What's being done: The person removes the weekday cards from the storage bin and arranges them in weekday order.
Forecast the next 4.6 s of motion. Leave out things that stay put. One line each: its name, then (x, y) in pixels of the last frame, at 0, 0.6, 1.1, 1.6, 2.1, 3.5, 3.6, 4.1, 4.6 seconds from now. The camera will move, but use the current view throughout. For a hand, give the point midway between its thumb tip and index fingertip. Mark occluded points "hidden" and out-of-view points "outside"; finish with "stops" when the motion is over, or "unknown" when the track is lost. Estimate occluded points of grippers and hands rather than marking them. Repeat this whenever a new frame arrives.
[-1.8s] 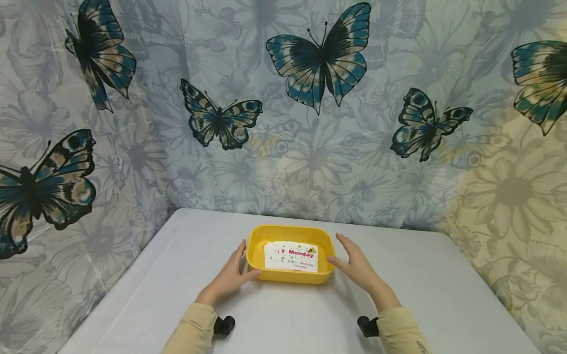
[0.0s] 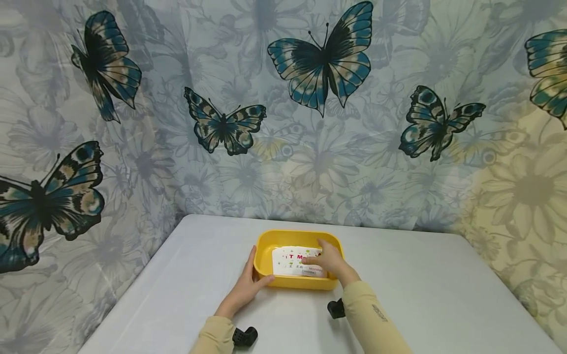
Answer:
white Monday card: (308, 264) (308, 262) (307, 262) (307, 263) (305, 262) (308, 261) (310, 260) (327, 251) (358, 259)
right hand: (319, 250) (321, 254) (323, 260) (321, 264) (320, 266) (325, 250) (328, 248) (349, 239) (380, 245)

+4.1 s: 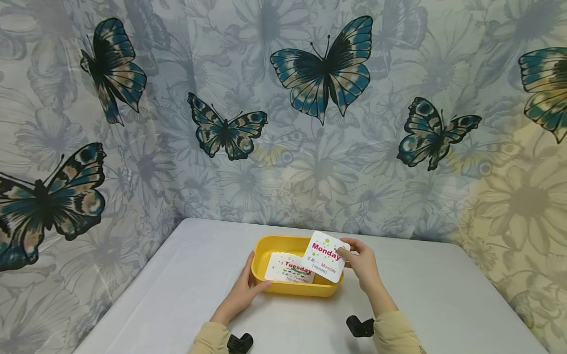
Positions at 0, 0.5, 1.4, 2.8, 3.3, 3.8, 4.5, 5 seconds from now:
white Monday card: (325, 257) (356, 265) (363, 281) stops
right hand: (347, 246) (378, 252) (380, 266) (379, 265) (377, 259) (363, 245) (329, 239) (316, 247)

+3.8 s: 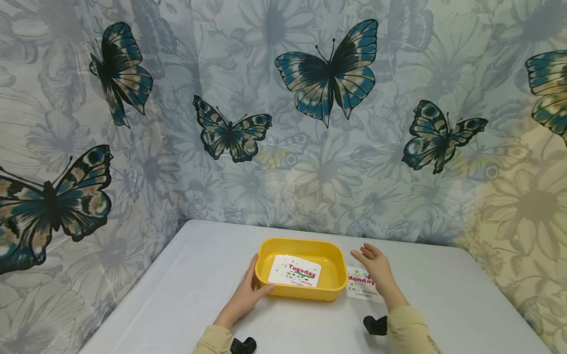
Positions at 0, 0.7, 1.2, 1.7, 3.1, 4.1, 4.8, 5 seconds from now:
white Tuesday card: (302, 272) (302, 272) (302, 272) (302, 272) (302, 272) (304, 266) (307, 260) (311, 256)
right hand: (367, 248) (334, 242) (320, 250) (317, 257) (320, 276) (324, 261) (326, 250) (332, 248)

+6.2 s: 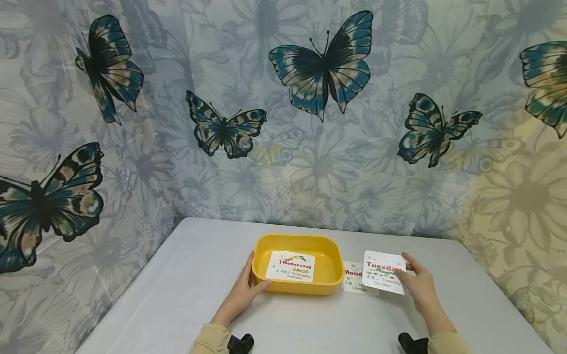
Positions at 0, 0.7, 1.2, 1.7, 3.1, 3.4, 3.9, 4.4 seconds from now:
white Tuesday card: (384, 271) (401, 283) (397, 282) stops
right hand: (409, 263) (424, 273) (419, 273) (416, 272) (391, 246) (374, 242) (345, 241) (322, 243)

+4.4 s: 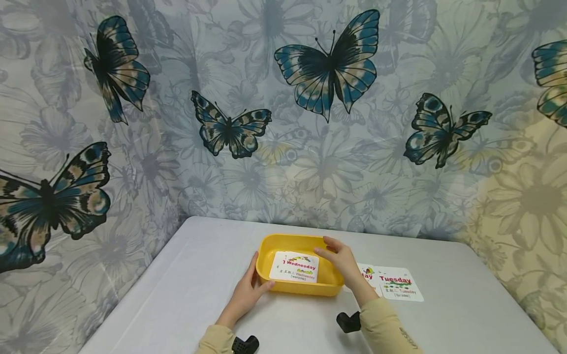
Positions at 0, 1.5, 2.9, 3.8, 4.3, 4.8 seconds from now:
white Wednesday card: (302, 267) (302, 267) (300, 268) (301, 264) (301, 259) (300, 253)
right hand: (327, 243) (319, 254) (318, 266) (320, 261) (320, 252) (316, 245)

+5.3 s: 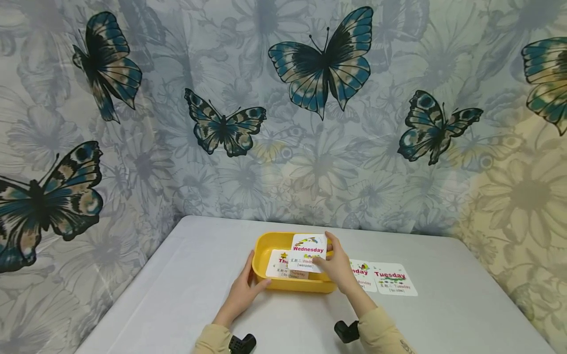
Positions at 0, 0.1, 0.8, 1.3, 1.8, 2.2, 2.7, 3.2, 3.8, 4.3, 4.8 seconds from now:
white Wednesday card: (307, 253) (315, 253) (391, 264) (430, 272) (439, 278) (434, 281) stops
right hand: (328, 246) (336, 246) (420, 262) (461, 273) (469, 276) (463, 278) (458, 280) unknown

